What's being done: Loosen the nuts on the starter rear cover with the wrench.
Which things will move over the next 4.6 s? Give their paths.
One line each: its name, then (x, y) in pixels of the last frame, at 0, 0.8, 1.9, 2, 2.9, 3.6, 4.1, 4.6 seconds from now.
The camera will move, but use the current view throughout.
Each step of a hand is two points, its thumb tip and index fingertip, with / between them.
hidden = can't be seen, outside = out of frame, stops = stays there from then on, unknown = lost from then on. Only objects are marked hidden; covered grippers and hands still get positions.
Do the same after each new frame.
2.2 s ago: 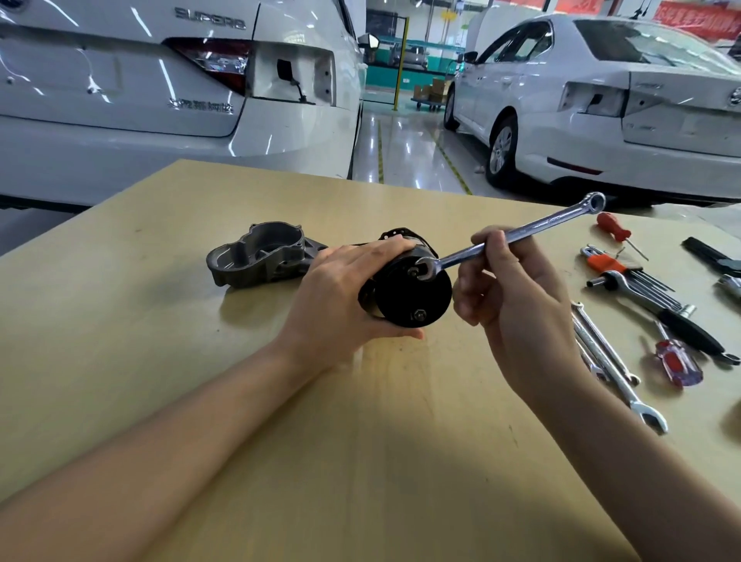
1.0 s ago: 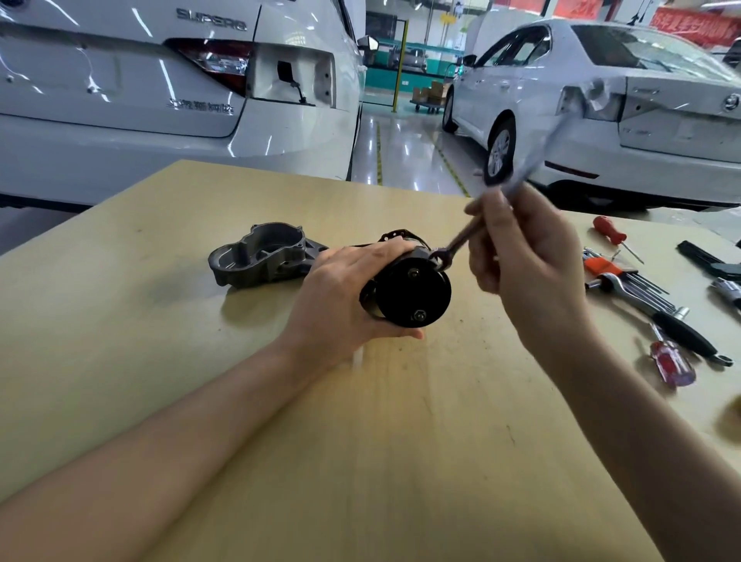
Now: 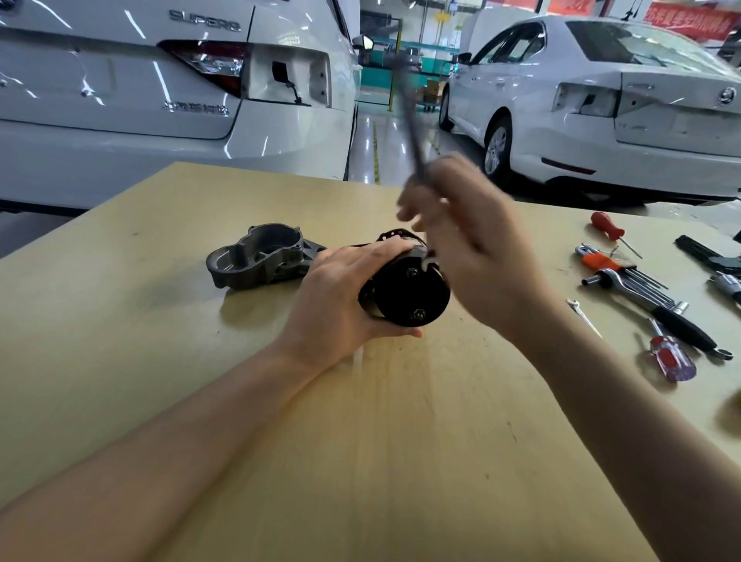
small silver combination wrench: (418, 162) (439, 291) (439, 322) (443, 319) (435, 324) (434, 310) (434, 302) (434, 302)
left hand: (424, 336)/(404, 251) (422, 331)/(404, 243) (427, 317)/(405, 245) (427, 320)/(405, 245) (419, 306)/(404, 245) (426, 330)/(405, 247) stops
right hand: (428, 190)/(415, 205) (420, 274)/(406, 256) (418, 284)/(411, 265) (405, 291)/(415, 257) (415, 285)/(405, 261) (401, 285)/(423, 270) (402, 285)/(427, 265) (404, 284)/(421, 269)

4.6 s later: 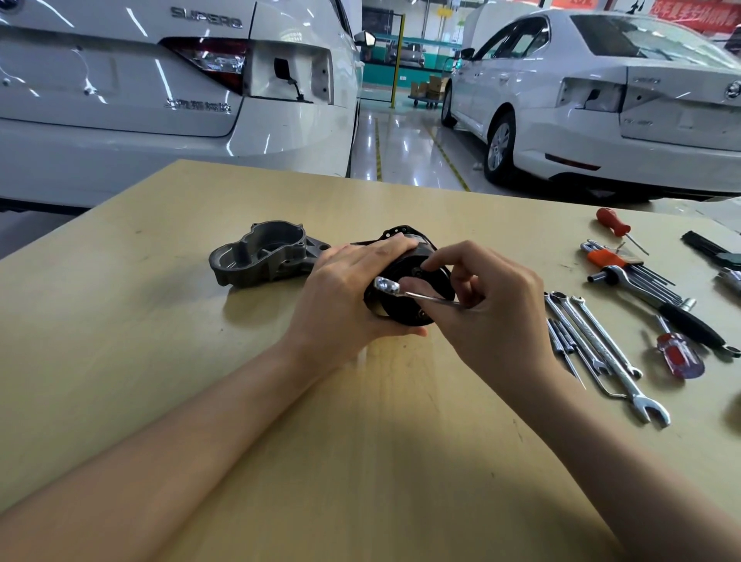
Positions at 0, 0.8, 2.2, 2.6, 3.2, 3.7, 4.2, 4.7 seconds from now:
black starter motor: (404, 273) (408, 277) (393, 253) (381, 230) (353, 237) (416, 277) (435, 286) (427, 284)
small silver combination wrench: (438, 299) (554, 241) (549, 241) (519, 257) (409, 217) (464, 226) (477, 227) (513, 278)
small metal nut: (418, 272) (495, 240) hidden hidden hidden hidden hidden hidden
small metal nut: (423, 311) (423, 311) (411, 274) (402, 242) (354, 208) (398, 262) (410, 311) (410, 316)
left hand: (427, 328)/(407, 242) (428, 335)/(409, 243) (429, 284)/(391, 213) (436, 263)/(354, 217) (391, 219)/(337, 210) (447, 293)/(371, 273) (464, 337)/(379, 311) (411, 337)/(376, 310)
right hand: (407, 281)/(424, 266) (493, 248)/(502, 240) (558, 202)/(525, 232) (488, 231)/(456, 227) (371, 217)/(353, 185) (448, 203)/(401, 214) (486, 196)/(427, 206) (503, 275)/(480, 274)

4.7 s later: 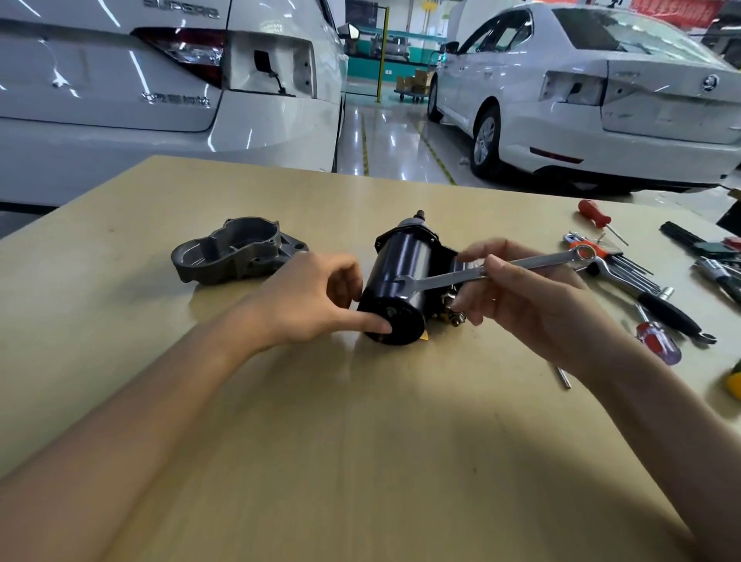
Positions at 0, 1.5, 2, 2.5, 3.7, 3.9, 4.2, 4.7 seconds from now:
black starter motor: (408, 278) (414, 264) (407, 276) (405, 277) (403, 277) (385, 274) (378, 270) (375, 271)
small silver combination wrench: (492, 270) (299, 306) (485, 268) (450, 253) (489, 260) (486, 260) (472, 269) (436, 250)
small metal nut: (391, 312) (391, 312) (391, 312) hidden (390, 313) (373, 308) stops
left hand: (392, 333)/(357, 305) (320, 297)/(325, 299) (380, 335)/(357, 306) (371, 337)/(357, 314) (424, 255)/(389, 297) (404, 249)/(370, 294) (382, 246)/(357, 296) (384, 250)/(355, 284)
right hand: (482, 267)/(459, 266) (322, 301)/(305, 298) (472, 266)/(463, 277) (420, 267)/(416, 275) (480, 259)/(462, 268) (473, 264)/(453, 270) (454, 274)/(441, 275) (402, 262)/(399, 266)

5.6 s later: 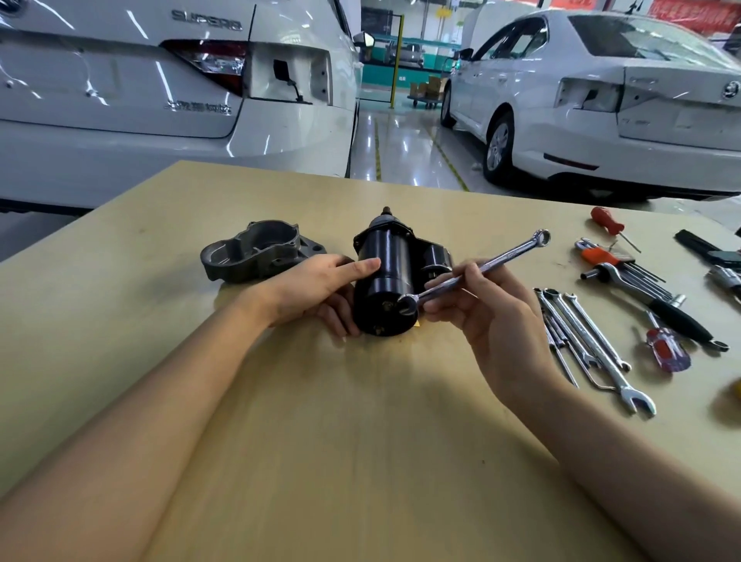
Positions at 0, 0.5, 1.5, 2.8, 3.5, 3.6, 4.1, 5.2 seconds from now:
black starter motor: (393, 272) (391, 271) (393, 272) (389, 268) (393, 271) (392, 272) (396, 262) (394, 250)
small silver combination wrench: (475, 272) (460, 265) (484, 277) (406, 259) (471, 277) (455, 255) (319, 316) (321, 280)
left hand: (383, 265)/(370, 287) (383, 264)/(369, 286) (383, 264)/(373, 286) (385, 266)/(369, 286) (385, 264)/(371, 285) (384, 267)/(372, 287) (383, 264)/(369, 289) (351, 286)/(348, 294)
right hand: (467, 271)/(455, 279) (432, 272)/(424, 276) (462, 274)/(447, 286) (387, 281)/(380, 288) (444, 274)/(440, 275) (426, 263)/(423, 266) (345, 300)/(340, 301) (343, 296)/(349, 307)

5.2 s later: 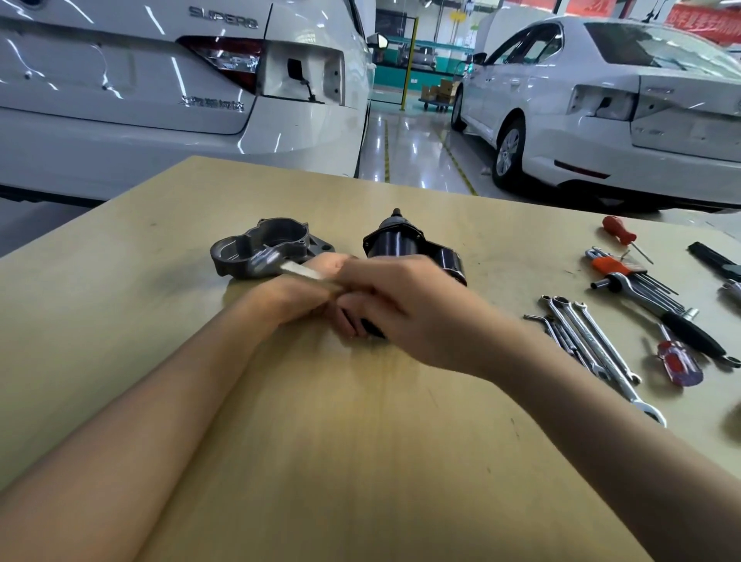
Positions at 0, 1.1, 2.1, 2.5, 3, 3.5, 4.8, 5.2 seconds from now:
black starter motor: (403, 253) (400, 274) (400, 273) (404, 255) (404, 275) stops
small silver combination wrench: (330, 280) (464, 260) (483, 286) (330, 280) (514, 245) (515, 267) (436, 304) (426, 306)
left hand: (359, 287)/(355, 295) (390, 273)/(378, 289) (390, 270)/(378, 286) (385, 280)/(371, 292) (387, 269)/(347, 304) (416, 315)/(404, 325) (371, 262)/(412, 342) (363, 266)/(395, 323)
right hand: (351, 296)/(358, 308) (428, 265)/(420, 277) (457, 280)/(439, 283) (347, 296)/(353, 314) (490, 250)/(474, 260) (498, 266)/(481, 269) (401, 315)/(402, 303) (394, 316)/(393, 306)

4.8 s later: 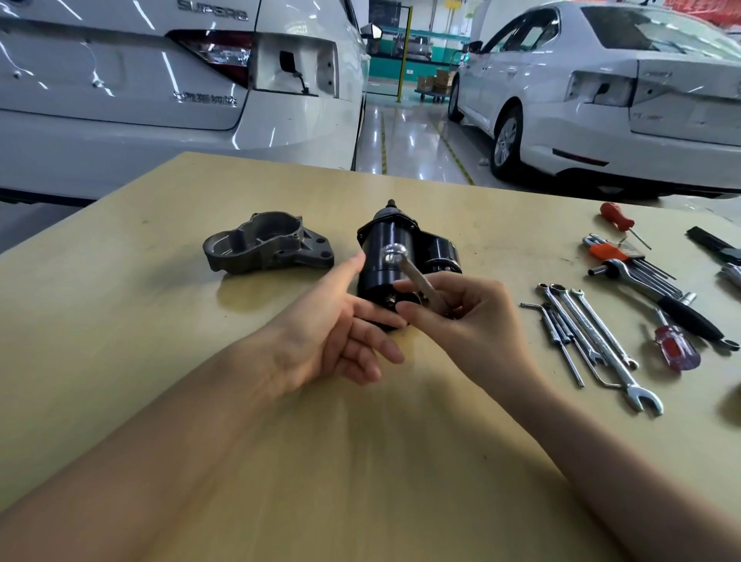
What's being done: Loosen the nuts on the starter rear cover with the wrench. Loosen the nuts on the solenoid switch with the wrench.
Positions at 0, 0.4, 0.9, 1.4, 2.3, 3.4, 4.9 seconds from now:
small silver combination wrench: (431, 293) (421, 295) (422, 297) (409, 304) (539, 288) (485, 319) (485, 319)
large silver combination wrench: (599, 342) (599, 342) (599, 342) (599, 342) (599, 342) hidden (495, 204)
small metal nut: (393, 301) (390, 301) (392, 300) hidden hidden hidden (535, 321)
left hand: (365, 253)/(407, 332) (356, 257)/(390, 314) (353, 258)/(388, 321) (370, 258)/(399, 321) (338, 241)/(382, 295) (407, 327)/(399, 245) (413, 325)/(413, 251)
right hand: (395, 306)/(395, 292) (388, 306)/(387, 296) (389, 308)/(399, 302) (383, 305)/(374, 292) (523, 321)/(542, 324) (506, 283)/(516, 292) (511, 158)/(495, 181)

